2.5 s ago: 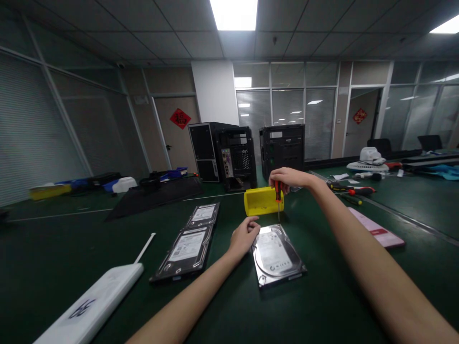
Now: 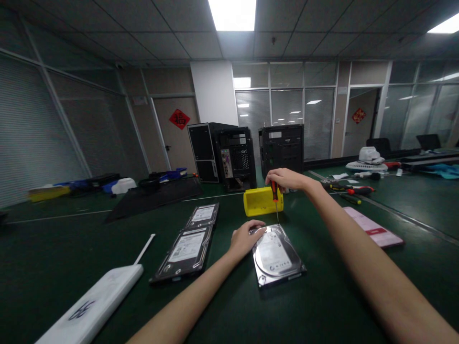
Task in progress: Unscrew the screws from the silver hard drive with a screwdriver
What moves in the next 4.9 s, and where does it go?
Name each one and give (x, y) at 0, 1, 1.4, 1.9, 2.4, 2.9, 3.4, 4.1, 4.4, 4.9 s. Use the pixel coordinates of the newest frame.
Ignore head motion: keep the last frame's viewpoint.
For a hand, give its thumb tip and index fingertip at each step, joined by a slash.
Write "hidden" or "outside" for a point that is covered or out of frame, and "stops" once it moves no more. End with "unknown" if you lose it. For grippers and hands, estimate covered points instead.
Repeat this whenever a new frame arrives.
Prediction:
right hand: (267, 178)/(268, 186) (266, 178)/(258, 178) (277, 175)/(268, 176) (275, 177)/(273, 176) (271, 180)/(271, 179) (274, 174)/(267, 179) (273, 178)/(274, 179) (271, 174)/(267, 179) (267, 177)/(261, 179) (272, 175)/(270, 179)

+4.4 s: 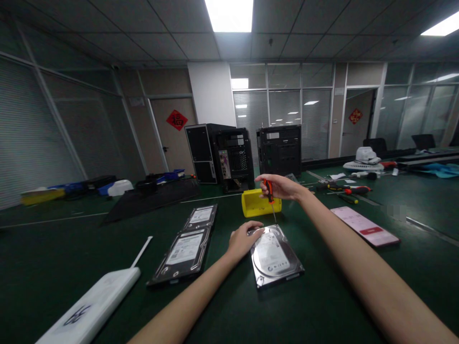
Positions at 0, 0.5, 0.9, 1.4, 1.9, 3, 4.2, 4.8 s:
right hand: (265, 178)/(259, 180) (270, 176)/(268, 180) (271, 176)/(270, 179) (272, 173)/(269, 180) (269, 175)/(266, 181) (271, 174)/(268, 179) stops

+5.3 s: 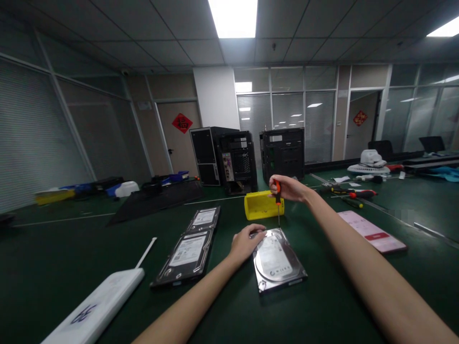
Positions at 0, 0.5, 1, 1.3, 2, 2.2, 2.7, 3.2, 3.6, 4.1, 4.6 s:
orange and black screwdriver: (278, 199) (281, 201) (279, 200) (279, 200) (275, 198) (273, 199) (276, 199) (299, 185) (301, 210) (301, 216) (296, 214)
left hand: (265, 232)/(266, 229) (257, 224)/(264, 228) stops
right hand: (276, 177)/(273, 182) (278, 180)/(273, 183) (277, 178)/(271, 184) (278, 178)/(272, 184) (268, 185)/(267, 188) (265, 186)/(263, 188) (268, 188)/(268, 192) (285, 161)/(285, 168) (275, 208)/(275, 209) (266, 213)/(263, 209) (265, 211)/(263, 210)

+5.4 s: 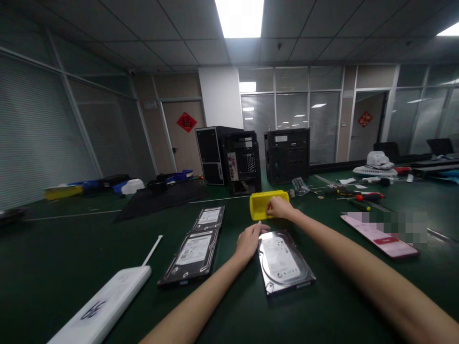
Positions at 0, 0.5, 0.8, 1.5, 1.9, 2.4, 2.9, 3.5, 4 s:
orange and black screwdriver: (293, 216) (278, 236) (270, 235) (279, 240) (278, 240) (271, 244) (271, 243) (272, 244) (276, 246)
right hand: (269, 213)/(269, 211) (262, 249)/(262, 248) (260, 250)/(258, 249) (265, 251)/(261, 253) (266, 253)/(264, 255) (266, 253)/(262, 254) (265, 252)/(262, 253) (266, 254)/(263, 256) (271, 253)/(261, 255)

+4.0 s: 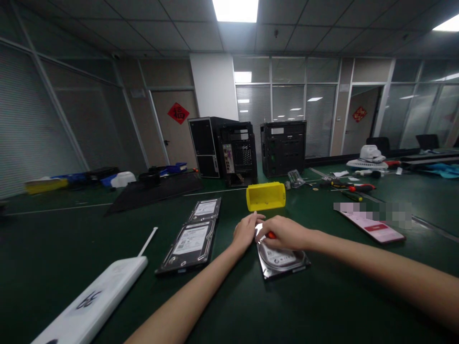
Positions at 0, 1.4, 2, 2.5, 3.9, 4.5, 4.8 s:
orange and black screwdriver: (272, 235) (259, 205) (256, 207) (255, 209) (258, 205) (255, 205) (254, 207)
left hand: (257, 213)/(264, 217) (260, 250)/(259, 240) (260, 249)/(257, 241) stops
right hand: (267, 242)/(257, 244) (248, 179)/(237, 173) (244, 183)/(236, 181) (243, 186)/(232, 184) (250, 179)/(245, 177) (248, 179)/(244, 183) (243, 183)/(242, 188)

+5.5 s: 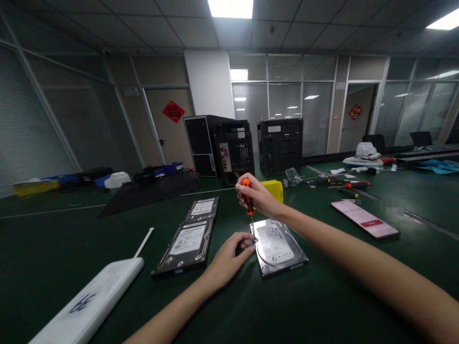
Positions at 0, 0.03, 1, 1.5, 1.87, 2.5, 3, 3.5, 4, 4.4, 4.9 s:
orange and black screwdriver: (250, 205) (249, 206) (253, 205) (253, 205) (252, 205) (266, 200) (261, 206) (254, 207) (251, 208) (250, 210) (247, 210)
right hand: (240, 188)/(240, 187) (240, 189)/(240, 187) (244, 187)/(246, 185) (247, 183)/(243, 186) (248, 182)/(244, 185) (251, 182)/(251, 182) (260, 176)/(258, 185) (252, 177)/(251, 186) (245, 180)/(245, 189) (244, 181)/(244, 190) (245, 183)/(238, 184)

